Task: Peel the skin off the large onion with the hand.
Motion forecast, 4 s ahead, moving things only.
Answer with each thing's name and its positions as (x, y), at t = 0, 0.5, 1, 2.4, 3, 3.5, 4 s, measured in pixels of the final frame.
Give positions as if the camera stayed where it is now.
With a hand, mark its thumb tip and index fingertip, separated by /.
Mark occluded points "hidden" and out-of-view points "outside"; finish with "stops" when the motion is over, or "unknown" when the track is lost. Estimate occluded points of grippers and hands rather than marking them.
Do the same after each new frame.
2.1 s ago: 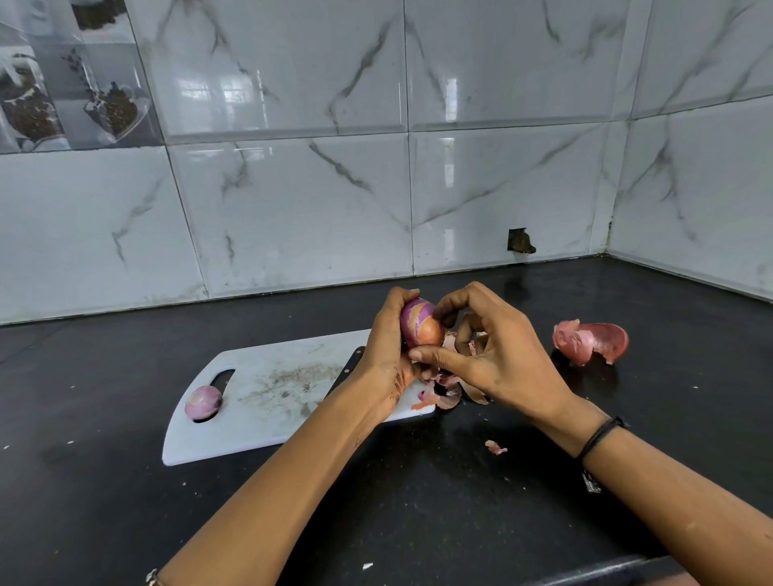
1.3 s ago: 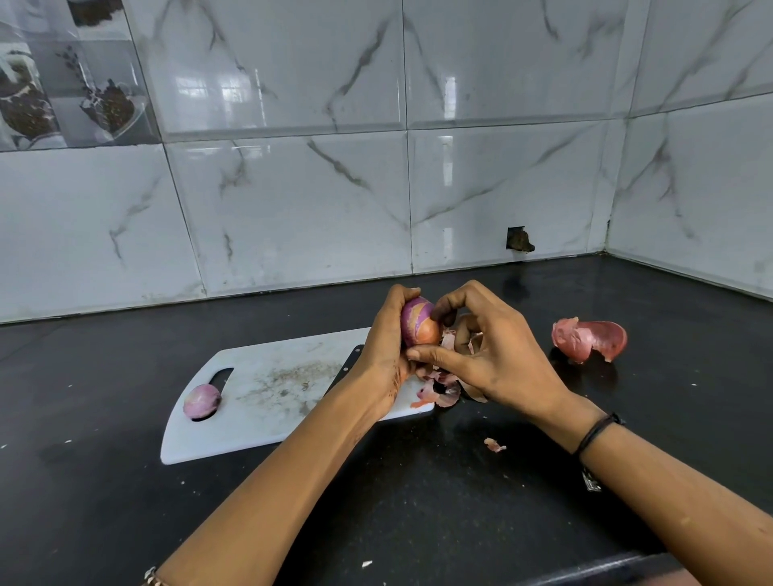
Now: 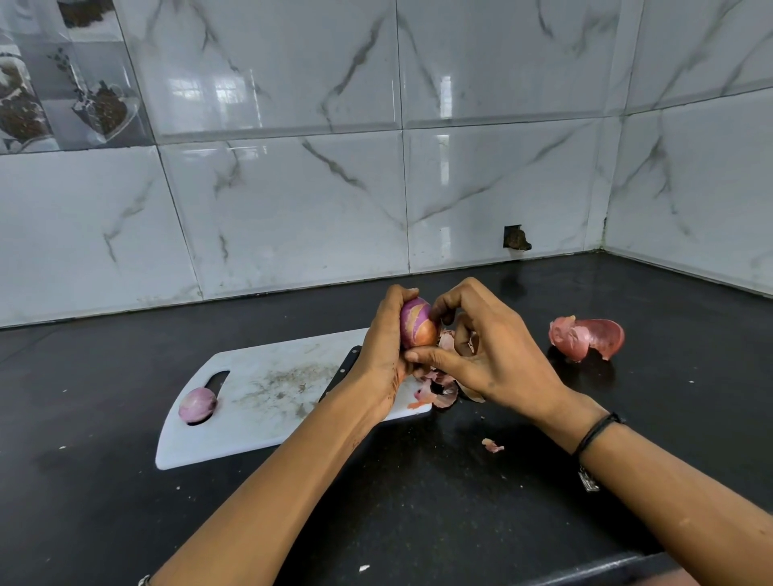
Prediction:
large red onion: (418, 324) (416, 322) (407, 325) (408, 330) (392, 324) (408, 329) (405, 329)
left hand: (415, 292)/(427, 307) (419, 292)/(431, 318) (404, 291)/(415, 309) (419, 296)/(428, 335) (386, 292)/(421, 340) (409, 291)/(425, 336) (398, 292)/(430, 340)
right hand: (411, 353)/(433, 316) (410, 349)/(433, 335) (426, 329)/(424, 313) (422, 335)/(450, 341) (437, 327)/(448, 324) (423, 339)/(431, 340) (435, 334)/(437, 325)

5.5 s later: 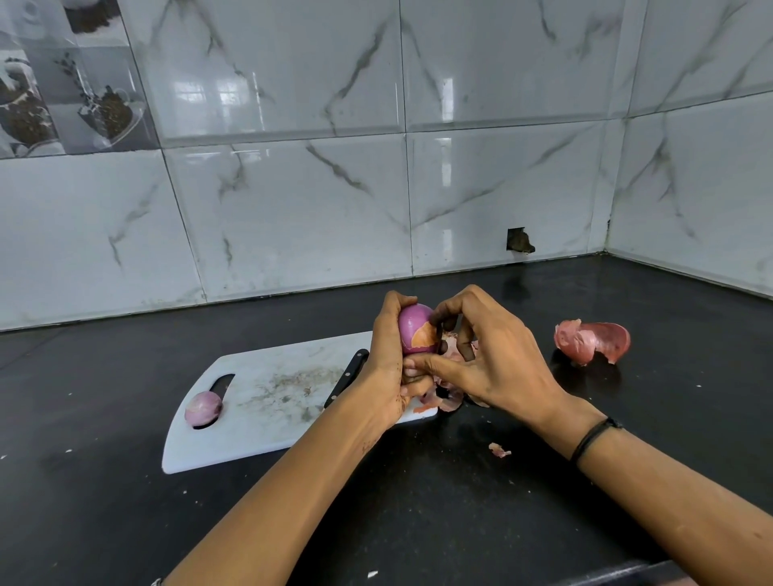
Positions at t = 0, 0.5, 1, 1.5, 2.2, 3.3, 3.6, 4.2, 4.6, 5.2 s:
large red onion: (418, 329) (415, 328) (417, 327) (408, 328) (409, 333) (422, 325) (407, 318) (424, 316) stops
left hand: (414, 301)/(430, 347) (409, 299)/(428, 345) (411, 298)/(422, 345) (399, 297)/(422, 334) (406, 300)/(413, 343) (417, 290)/(428, 343) (397, 284)/(428, 340) (417, 283)/(446, 329) (417, 280)/(448, 317) (420, 282)/(451, 313)
right hand: (409, 361)/(432, 319) (407, 364)/(433, 322) (410, 357)/(432, 342) (426, 330)/(427, 317) (418, 346)/(416, 322) (435, 331)/(429, 325) (435, 339)/(434, 336) (428, 335)/(436, 292) (434, 327)/(438, 298) (429, 331)/(439, 307)

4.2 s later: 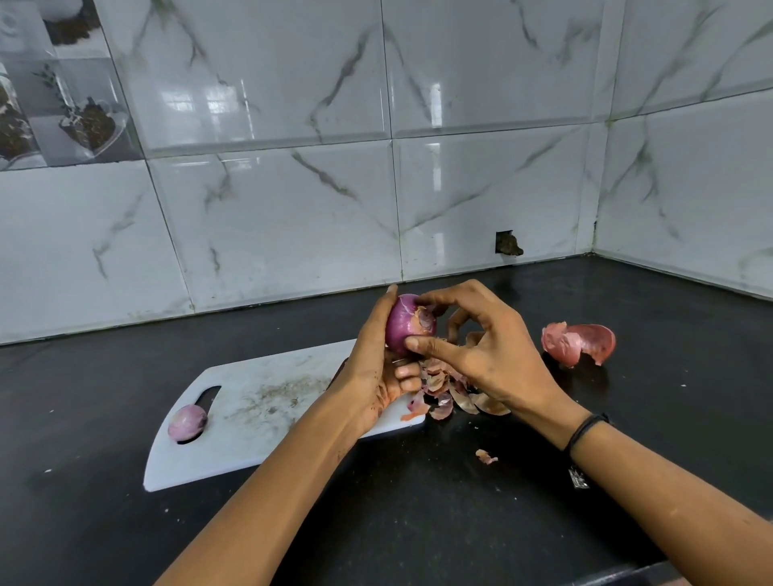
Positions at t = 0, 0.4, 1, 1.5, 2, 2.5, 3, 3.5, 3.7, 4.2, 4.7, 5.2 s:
left hand: (402, 289)/(432, 335) (402, 287)/(434, 323) (405, 289)/(437, 319) (408, 292)/(439, 323) (405, 292)/(435, 319) (408, 293)/(435, 323) (405, 292)/(440, 319) (406, 291)/(419, 310) (405, 290)/(416, 309) (432, 305)/(428, 306) (418, 307)/(426, 341) (386, 302)/(417, 342)
right hand: (413, 342)/(420, 299) (419, 333)/(422, 305) (414, 338)/(424, 313) (415, 342)/(425, 319) (416, 340)/(422, 299) (424, 338)/(427, 314) (419, 337)/(427, 305) (425, 333)/(424, 314) (427, 326)/(429, 316) (439, 322)/(435, 324) (424, 330)/(433, 322) (421, 348)/(431, 339)

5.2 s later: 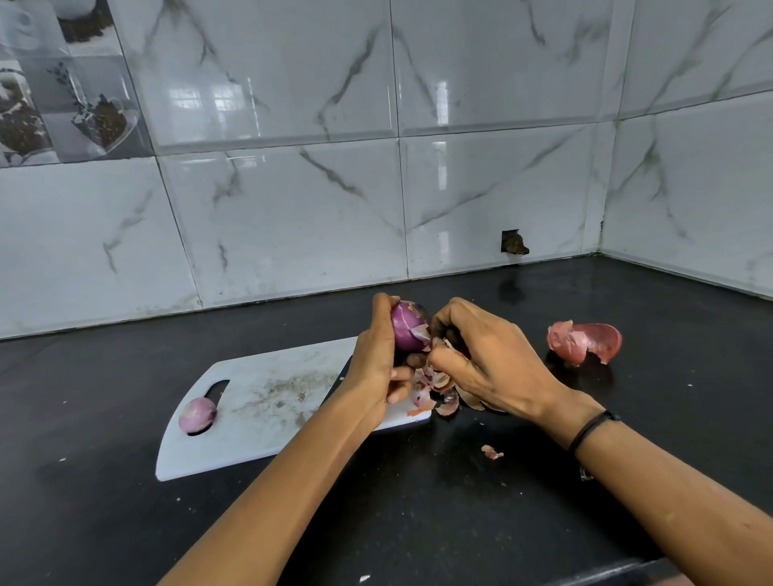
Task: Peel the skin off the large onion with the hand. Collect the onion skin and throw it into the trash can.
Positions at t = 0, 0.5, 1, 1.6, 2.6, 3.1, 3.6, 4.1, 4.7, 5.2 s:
large red onion: (411, 326) (403, 324) (407, 322) (421, 312) (289, 349) (204, 373) (213, 375) (204, 378) stops
black-handled knife: (338, 383) (338, 383) (338, 383) (338, 383) (338, 383) (338, 383) (338, 383) (279, 481) (302, 399) (310, 391)
left hand: (393, 299)/(423, 339) (382, 298)/(426, 338) (398, 301)/(432, 329) (440, 350)/(417, 287) (255, 375)/(269, 338) (161, 383)/(194, 376) (168, 375)/(191, 374) (204, 369)/(214, 352) (168, 337)/(191, 325) (226, 346)/(249, 334)
right hand: (428, 345)/(438, 336) (462, 304)/(470, 314) (449, 313)/(442, 313) (455, 315)/(442, 290) (264, 369)/(296, 328) (179, 379)/(222, 365) (204, 364)/(238, 367) (328, 391)/(298, 390) (372, 371)/(346, 366) (341, 400)/(344, 385)

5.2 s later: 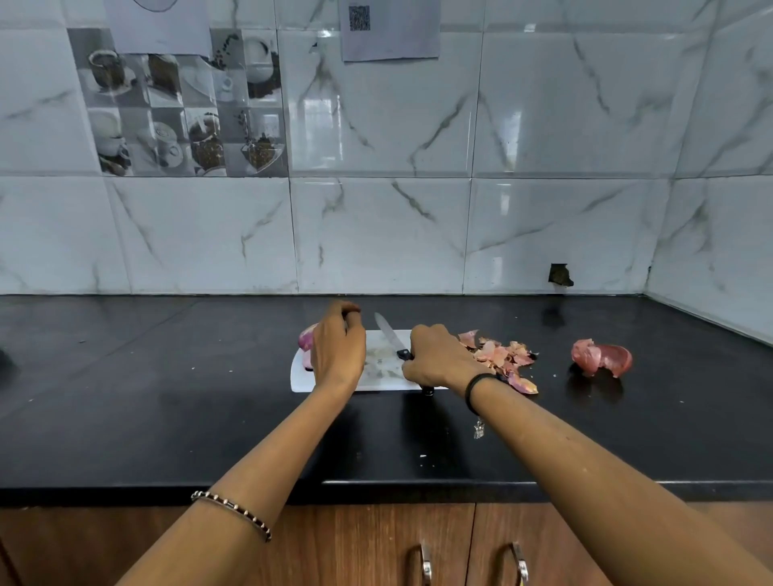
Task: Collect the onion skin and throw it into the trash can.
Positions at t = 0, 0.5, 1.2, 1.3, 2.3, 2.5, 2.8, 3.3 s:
pile of onion skins: (501, 359) (501, 359) (501, 359) (501, 359) (501, 359) (501, 359) (501, 359) (525, 365)
large curved onion skin shell: (601, 358) (601, 358) (601, 358) (601, 358) (601, 358) (601, 358) (574, 353) (533, 345)
left hand: (345, 314)/(358, 310) (372, 321)/(382, 319) (413, 350)/(413, 347) (412, 355)/(408, 347) (424, 356)/(423, 346) (455, 328)/(459, 329) (494, 322)/(482, 327) (506, 320)/(499, 331)
right hand: (412, 363)/(416, 353) (391, 358)/(408, 368) (434, 370)/(456, 360) (447, 366)/(473, 360) (447, 362)/(461, 362) (493, 338)/(504, 332) (552, 341)/(572, 336) (542, 349)/(536, 333)

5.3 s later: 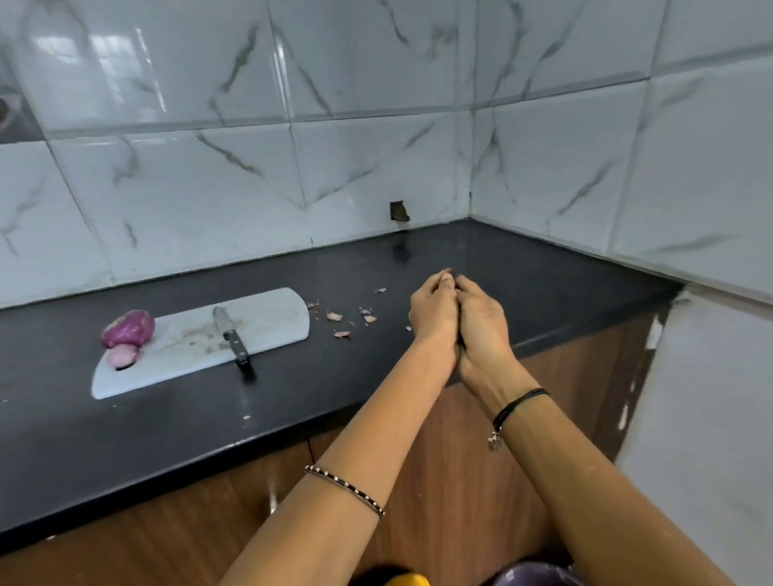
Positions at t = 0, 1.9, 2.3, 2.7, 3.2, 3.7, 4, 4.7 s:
pile of onion skins: (452, 296) outside outside outside hidden hidden hidden hidden
right hand: (463, 331)/(430, 313) (579, 583)/(566, 568) (581, 518)/(572, 509) (553, 390)/(543, 386) (431, 303)/(433, 298) (383, 275)/(384, 295) (348, 282)/(344, 284) (305, 341)/(305, 319)

